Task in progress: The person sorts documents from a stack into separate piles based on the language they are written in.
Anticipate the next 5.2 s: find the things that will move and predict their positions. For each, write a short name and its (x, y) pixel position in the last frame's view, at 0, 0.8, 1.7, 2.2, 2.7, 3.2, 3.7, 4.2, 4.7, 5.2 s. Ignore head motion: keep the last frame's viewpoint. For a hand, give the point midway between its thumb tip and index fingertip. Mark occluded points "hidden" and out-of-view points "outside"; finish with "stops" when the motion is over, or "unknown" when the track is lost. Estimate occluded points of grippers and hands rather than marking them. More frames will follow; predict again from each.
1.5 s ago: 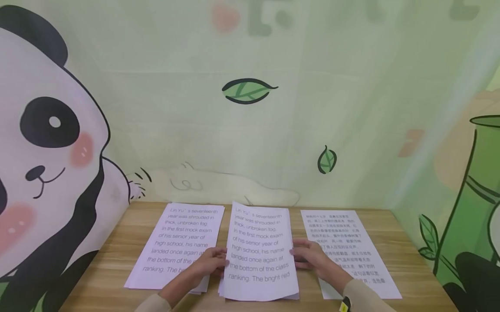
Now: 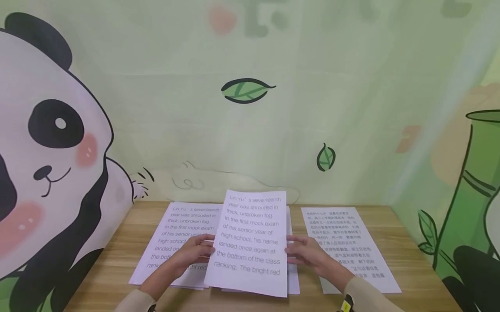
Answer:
white sheet with English text: (250, 239) (232, 233) (204, 239) (189, 243) (185, 246) stops
white sheet with Chinese text: (293, 251) (293, 251) (293, 251) (293, 251) (293, 251) (293, 251) (293, 251) (293, 251) (293, 251) (257, 243)
left hand: (216, 238) (198, 237) (172, 237) (160, 242) (153, 242) (151, 239) (163, 234) (211, 242) (225, 248) (226, 247)
right hand: (280, 236) (263, 231) (236, 234) (222, 237) (219, 236) (216, 236) (250, 233) (288, 233) (291, 239) (289, 239)

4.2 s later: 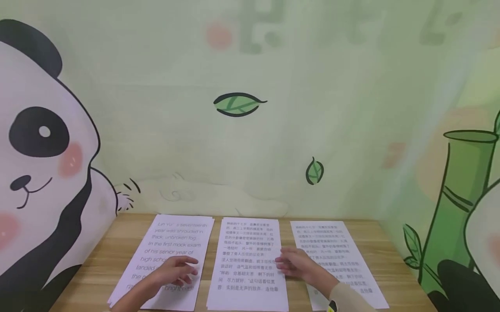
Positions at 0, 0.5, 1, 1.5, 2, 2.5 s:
left hand: (198, 256) (213, 263) (214, 262) (217, 259) (218, 262) (225, 262)

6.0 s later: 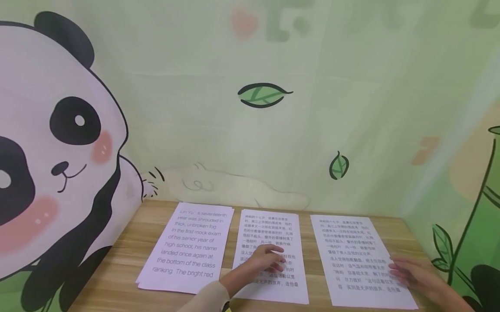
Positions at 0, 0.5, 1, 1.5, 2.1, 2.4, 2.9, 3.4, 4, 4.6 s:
left hand: (278, 246) (240, 248) (232, 255) (232, 255) (235, 255) (235, 255) (237, 253) (239, 256) stops
right hand: (377, 254) (349, 252) (321, 253) (305, 256) (299, 259) (300, 257) (298, 254) (297, 260) (299, 256) (305, 253)

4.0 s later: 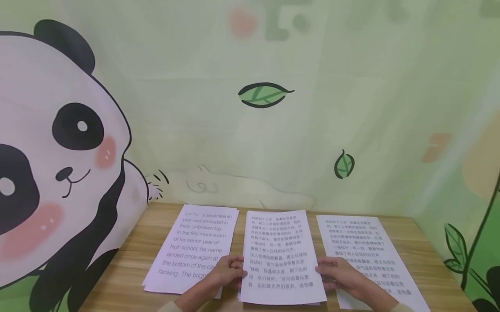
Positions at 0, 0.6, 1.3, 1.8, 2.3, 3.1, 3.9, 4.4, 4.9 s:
white sheet with Chinese text: (280, 254) (282, 252) (306, 248) (340, 259) (362, 257) (367, 261) stops
left hand: (245, 259) (246, 259) (268, 261) (299, 266) (319, 262) (328, 267) (319, 261) (326, 264) (299, 253)
right hand: (306, 258) (312, 255) (335, 252) (364, 257) (386, 257) (391, 262) unknown

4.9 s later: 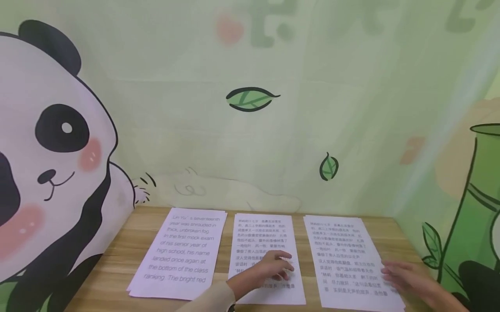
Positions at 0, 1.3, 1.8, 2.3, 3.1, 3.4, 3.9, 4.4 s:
white sheet with Chinese text: (264, 255) (264, 255) (263, 254) (264, 257) (269, 257) (272, 253) (280, 250) (302, 254)
left hand: (286, 253) (233, 256) (231, 255) (232, 254) (239, 259) (238, 256) (244, 255) (265, 255)
right hand: (369, 258) (301, 255) (295, 257) (293, 252) (292, 254) (298, 250) (309, 251) (329, 255)

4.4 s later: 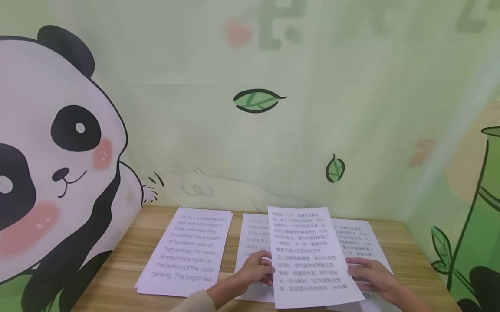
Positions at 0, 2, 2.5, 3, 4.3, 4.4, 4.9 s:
white sheet with Chinese text: (309, 255) (357, 264) (358, 263) (354, 262) stops
white sheet with English text: (259, 250) (259, 250) (259, 250) (259, 250) (259, 250) (259, 250) (268, 253)
left hand: (270, 256) (315, 263) (314, 259) (296, 252) (233, 255) stops

